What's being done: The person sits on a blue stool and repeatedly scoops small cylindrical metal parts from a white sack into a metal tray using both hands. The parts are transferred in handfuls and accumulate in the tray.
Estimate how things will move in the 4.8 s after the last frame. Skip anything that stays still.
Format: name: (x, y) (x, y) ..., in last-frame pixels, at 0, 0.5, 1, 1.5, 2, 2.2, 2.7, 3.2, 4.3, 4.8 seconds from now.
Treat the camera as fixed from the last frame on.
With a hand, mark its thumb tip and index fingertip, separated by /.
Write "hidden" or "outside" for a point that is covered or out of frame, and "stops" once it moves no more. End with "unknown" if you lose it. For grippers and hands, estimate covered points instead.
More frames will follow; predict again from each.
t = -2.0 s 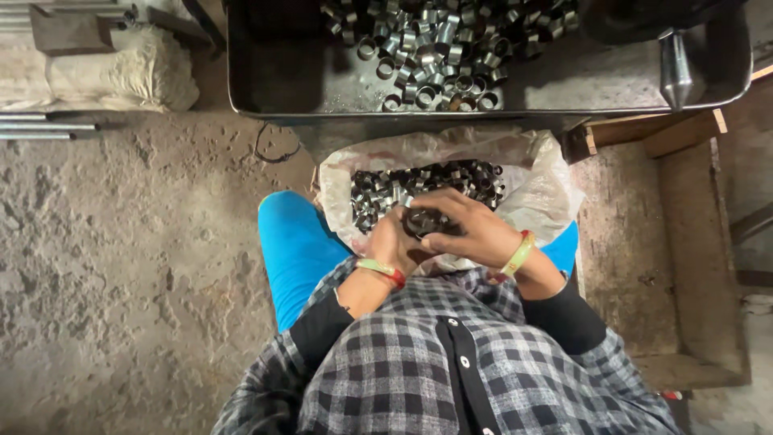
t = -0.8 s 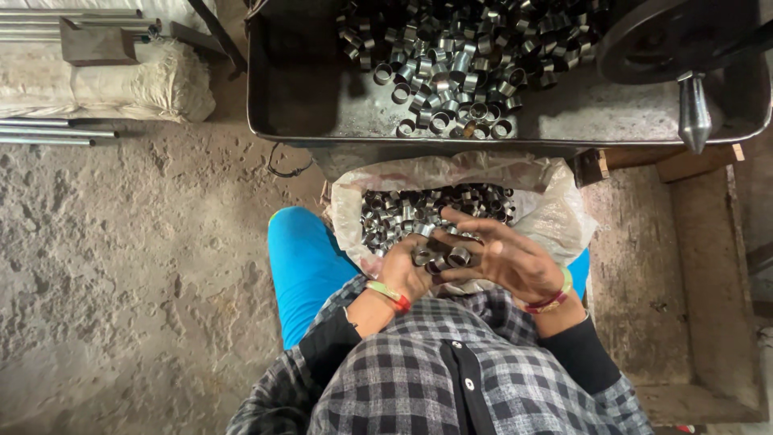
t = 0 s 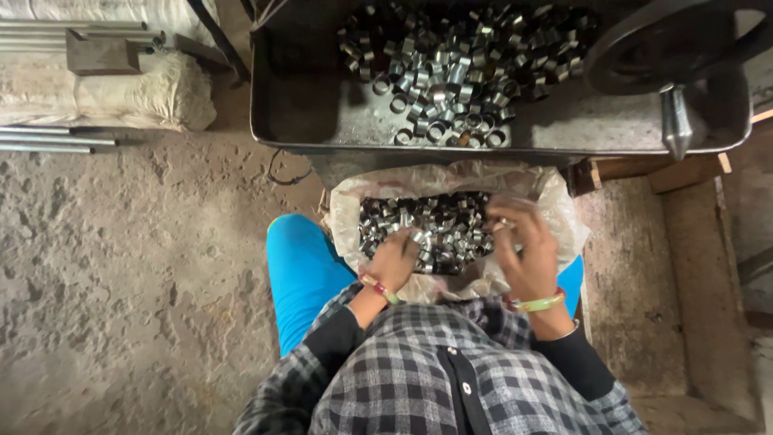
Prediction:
handful of metal rings: hidden hidden hidden (402, 87) (361, 71) (373, 77) (379, 103) (421, 157) (445, 257) (438, 258)
handful of metal rings: hidden hidden hidden (515, 104) (529, 200) (510, 242) (495, 264) (492, 267) (475, 269) (479, 265)
left hand: (414, 238)/(419, 231) (384, 101)/(387, 68) (434, 117)/(420, 84) (409, 109)/(411, 86) (346, 63)/(351, 56) (345, 56)/(352, 42) (374, 115)/(372, 71) (398, 159)/(411, 128) (438, 250)/(449, 234) (425, 245)/(445, 235)
right hand: (500, 225)/(494, 211) (470, 128)/(524, 86) (488, 124)/(513, 102) (517, 103)/(515, 82) (549, 192)/(531, 169) (532, 234)/(507, 213) (514, 255)/(489, 238) (511, 260)/(486, 245) (474, 271)/(461, 243) (484, 265)/(471, 248)

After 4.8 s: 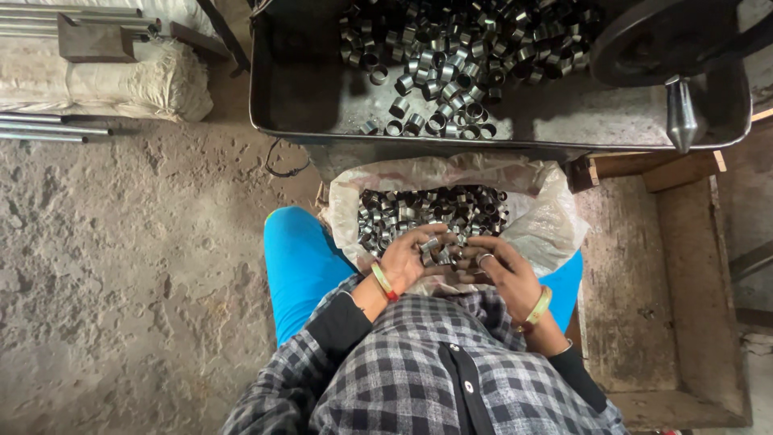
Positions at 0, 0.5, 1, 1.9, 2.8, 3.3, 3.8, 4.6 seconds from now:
handful of metal rings: (438, 251) (425, 230) hidden hidden hidden hidden hidden hidden
handful of metal rings: hidden hidden hidden hidden hidden hidden (435, 98) (430, 229)
left hand: (425, 238)/(445, 228) (436, 226)/(438, 208) (414, 136)/(405, 104) (415, 81)/(424, 91) (438, 217)/(426, 198) (467, 129)/(448, 78) (432, 85)/(430, 66) (430, 219)/(441, 213)
right hand: (484, 258)/(471, 241) (507, 246)/(484, 239) (489, 249)/(466, 249) (486, 245)/(467, 248) (491, 242)/(468, 241) (496, 241)/(468, 243) (497, 248)/(480, 249) (494, 238)/(472, 232)

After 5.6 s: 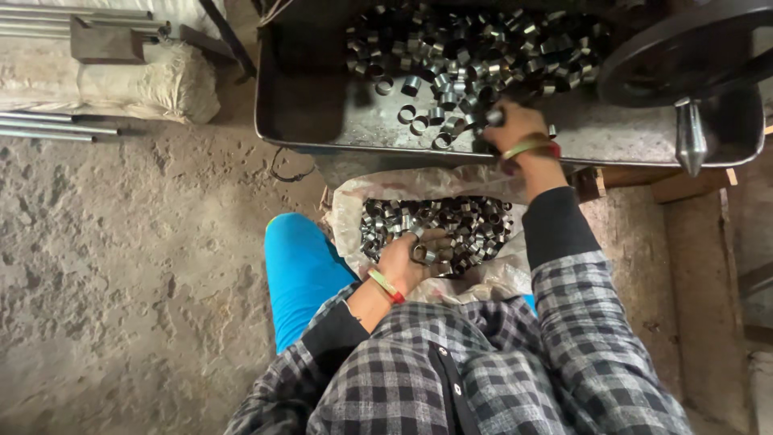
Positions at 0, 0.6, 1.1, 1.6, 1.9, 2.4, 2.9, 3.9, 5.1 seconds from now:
handful of metal rings: (425, 254) (427, 236) (434, 244) hidden hidden hidden hidden hidden hidden
handful of metal rings: (490, 120) (460, 216) (495, 228) (608, 232) (750, 228) hidden hidden hidden hidden
handful of metal rings: hidden hidden hidden hidden hidden hidden hidden (486, 89) (514, 234)
left hand: (418, 233)/(442, 235) (420, 221)/(448, 214) (425, 227)/(450, 226) (419, 268)/(414, 257) (419, 266)/(421, 259) (426, 134)/(428, 133) (405, 103)/(407, 101) (411, 108)/(409, 111) (440, 255)/(463, 251)
right hand: (480, 130)/(492, 109) (454, 223)/(448, 205) (492, 211)/(483, 190) (626, 224)/(604, 201) outside/(770, 210) unknown

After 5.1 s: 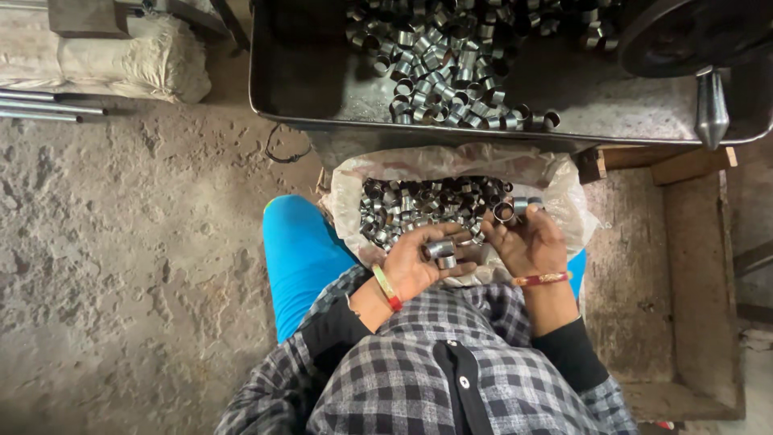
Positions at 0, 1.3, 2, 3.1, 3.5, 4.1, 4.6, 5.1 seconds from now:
handful of metal rings: (515, 210) (519, 241) (486, 246) hidden hidden hidden hidden hidden
handful of metal rings: hidden hidden hidden hidden (378, 79) (440, 213) (441, 224) (439, 230)
handful of metal rings: hidden hidden hidden hidden (584, 67) (521, 216) hidden hidden
left hand: (438, 232)/(462, 227) (449, 264)/(469, 232) (433, 230)/(452, 231) (428, 125)/(402, 85) (399, 75)/(393, 66) (429, 208)/(449, 193) (428, 237)/(447, 208) (430, 248)/(445, 222)
right hand: (531, 206)/(520, 210) (528, 235)/(518, 220) (496, 245)/(478, 223) (487, 126)/(499, 91) (614, 65)/(594, 55) (563, 212)/(522, 189) (528, 166)/(527, 147) (456, 104)/(503, 50)

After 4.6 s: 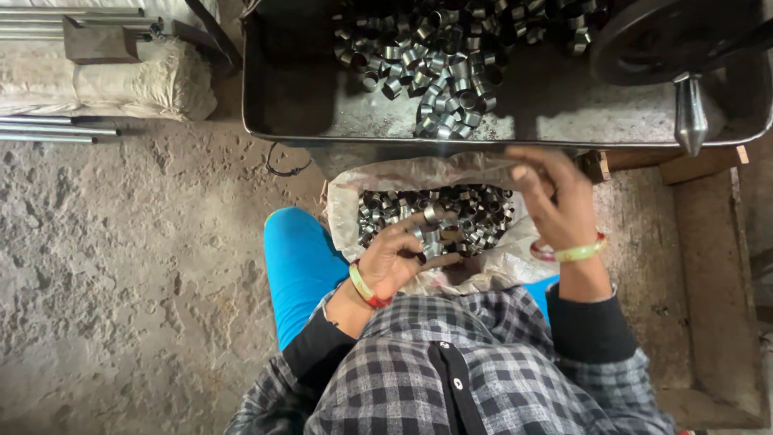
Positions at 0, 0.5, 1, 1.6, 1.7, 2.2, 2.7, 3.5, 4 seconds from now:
handful of metal rings: hidden hidden hidden (481, 153) (461, 191) (496, 193) (519, 223) (423, 255) (430, 251)
left hand: (419, 246)/(437, 216) (423, 256)/(439, 230) (404, 262)/(406, 238) (426, 201)/(449, 200) (427, 197)/(451, 200) (442, 237)/(461, 220) (425, 258)/(438, 235) (410, 229)/(436, 231) (415, 219)/(444, 220)
right hand: (515, 172)/(515, 153) (445, 113)/(489, 59) (449, 128)/(466, 67) (493, 139)/(500, 105) (476, 166)/(482, 128) (523, 185)/(516, 164) (546, 205)/(525, 194) (452, 123)/(461, 88) (495, 182)/(481, 181)

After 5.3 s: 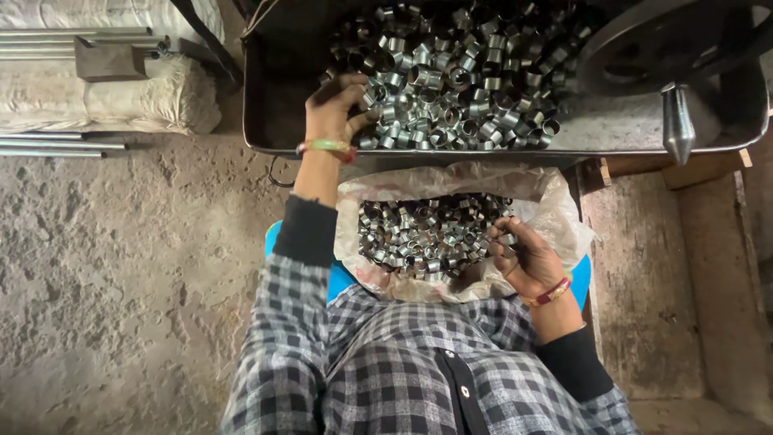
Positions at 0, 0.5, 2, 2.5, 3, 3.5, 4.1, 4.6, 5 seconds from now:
handful of metal rings: (508, 240) (462, 238) (472, 240) hidden hidden hidden hidden hidden hidden
handful of metal rings: hidden hidden hidden hidden hidden (430, 77) (442, 132) (452, 222) (476, 274)
handful of metal rings: hidden hidden hidden hidden hidden (541, 66) (536, 90) (512, 188) (499, 221)
left hand: (362, 91)/(364, 80) (457, 215)/(465, 205) (457, 229)/(463, 215) (420, 156)/(426, 142) (460, 107)/(477, 86) (436, 104)/(456, 83) (435, 114)/(446, 96) (441, 191)/(462, 195) (470, 243)/(481, 239)
right hand: (517, 221)/(502, 223) (488, 212)/(460, 214) (493, 215)/(459, 213) (500, 183)/(531, 139) (508, 105)/(541, 35) (531, 60)/(551, 35) (547, 72)/(543, 77) (527, 170)/(517, 162) (490, 232)/(501, 210)

